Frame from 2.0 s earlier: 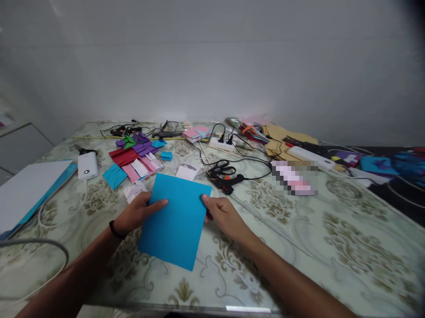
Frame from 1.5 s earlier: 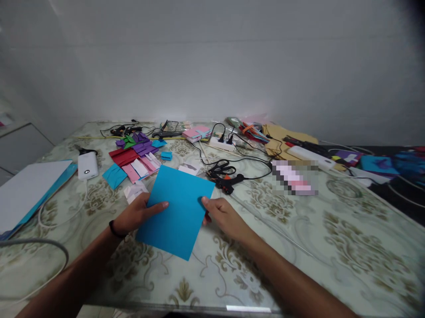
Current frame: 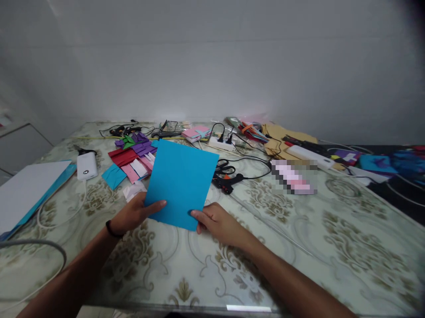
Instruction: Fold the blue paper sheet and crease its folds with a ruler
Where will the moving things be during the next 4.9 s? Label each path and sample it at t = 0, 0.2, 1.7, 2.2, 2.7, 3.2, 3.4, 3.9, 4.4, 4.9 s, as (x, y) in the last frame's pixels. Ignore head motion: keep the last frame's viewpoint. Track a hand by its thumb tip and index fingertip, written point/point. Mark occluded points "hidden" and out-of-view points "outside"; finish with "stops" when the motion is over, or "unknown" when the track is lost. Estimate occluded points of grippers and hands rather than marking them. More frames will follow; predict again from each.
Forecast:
blue paper sheet: (181, 185) (187, 178) (188, 174) (191, 176) (189, 185) (192, 182) (185, 193) (184, 201) (183, 208) (184, 210)
left hand: (167, 203)/(163, 214) (168, 203)/(157, 220) (169, 200)/(158, 218) (170, 202)/(161, 217) (168, 203)/(158, 218) (168, 204)/(162, 214) (166, 202)/(173, 197) (166, 199)/(171, 199) (167, 200)/(174, 196) (167, 201)/(168, 205)
right hand: (190, 210)/(199, 234) (192, 208)/(198, 232) (191, 208)/(193, 233) (195, 202)/(198, 230) (195, 204)/(203, 229) (198, 200)/(206, 226) (196, 204)/(211, 225) (199, 200)/(215, 220) (201, 200)/(218, 219) (206, 197)/(219, 220)

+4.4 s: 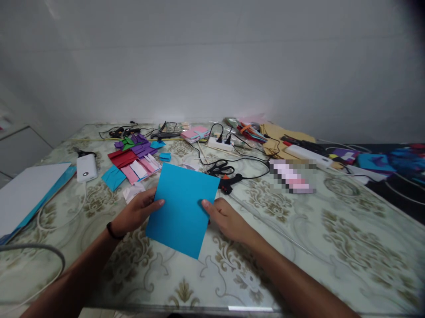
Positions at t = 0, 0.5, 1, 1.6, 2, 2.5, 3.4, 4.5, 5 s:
blue paper sheet: (183, 209) (183, 210) (183, 214) (181, 216) (181, 217) (177, 222) (172, 215) (169, 225) (168, 223)
left hand: (166, 201)/(174, 197) (166, 202)/(168, 207) (167, 204)/(170, 208) (166, 205)/(172, 206) (167, 204)/(161, 210) (165, 200)/(155, 207) (161, 197)/(156, 203) (167, 207)/(153, 208) (166, 202)/(151, 206)
right hand: (201, 201)/(218, 220) (205, 198)/(219, 220) (209, 194)/(219, 219) (213, 188)/(218, 215) (216, 184)/(221, 213) (231, 173)/(213, 195) (220, 185)/(215, 213) (204, 195)/(195, 186) (205, 195)/(197, 193)

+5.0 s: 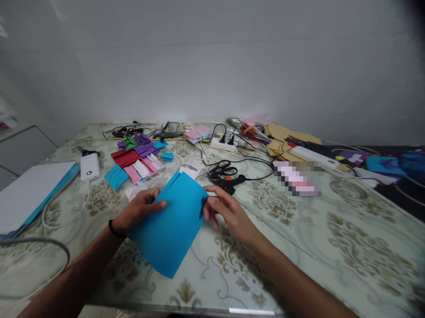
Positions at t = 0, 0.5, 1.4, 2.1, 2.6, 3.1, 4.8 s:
blue paper sheet: (170, 223) (178, 230) (189, 235) (187, 240) (186, 238) (190, 243) (185, 248)
left hand: (168, 202)/(153, 205) (161, 189)/(154, 199) (160, 190)/(154, 195) (163, 194)/(161, 193) (162, 196)/(164, 187) (163, 205)/(169, 206) (155, 228)/(160, 215)
right hand: (207, 196)/(199, 194) (217, 184)/(208, 207) (222, 180)/(217, 205) (220, 182)/(215, 207) (231, 174)/(217, 203) (216, 188)/(217, 202) unknown

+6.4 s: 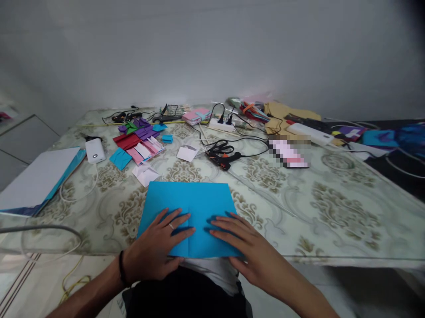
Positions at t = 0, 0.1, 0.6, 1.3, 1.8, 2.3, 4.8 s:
blue paper sheet: (189, 220) (189, 220) (192, 219) (194, 213) (193, 211) (194, 212) (199, 210)
left hand: (177, 257)/(196, 232) (169, 257)/(194, 238) (148, 250)/(161, 243) (158, 216)/(141, 229) (157, 205)/(153, 189) (204, 239)/(214, 216) (189, 219)/(201, 206)
right hand: (230, 251)/(208, 235) (232, 247)/(214, 238) (235, 226)/(236, 236) (233, 210)/(246, 225) (226, 201)/(241, 216) (224, 200)/(232, 212) (229, 191)/(228, 198)

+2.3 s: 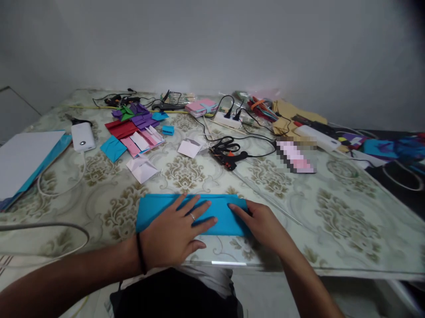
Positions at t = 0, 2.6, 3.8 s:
left hand: (207, 247)/(218, 222) (189, 222)/(203, 209) (185, 221)/(199, 209)
right hand: (230, 203)/(236, 217) (234, 194)/(231, 200) (237, 191)/(230, 194)

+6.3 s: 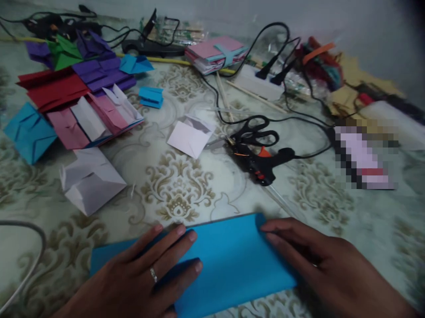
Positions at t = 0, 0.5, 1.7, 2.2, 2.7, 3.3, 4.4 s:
blue paper sheet: (197, 267) (191, 266) (193, 267) (189, 266) (190, 266) (187, 267) (192, 272)
left hand: (182, 303)/(199, 265) (183, 297)/(200, 264) (164, 292)/(208, 282) (164, 291)/(210, 287) (166, 297)/(207, 288) (166, 298)/(214, 296) (166, 300)/(213, 302)
right hand: (266, 233)/(258, 232) (265, 231)/(255, 230) (258, 249)/(243, 220) (206, 273)/(234, 220) (190, 280)/(231, 218) (210, 279)/(234, 224) (293, 272)/(326, 250)

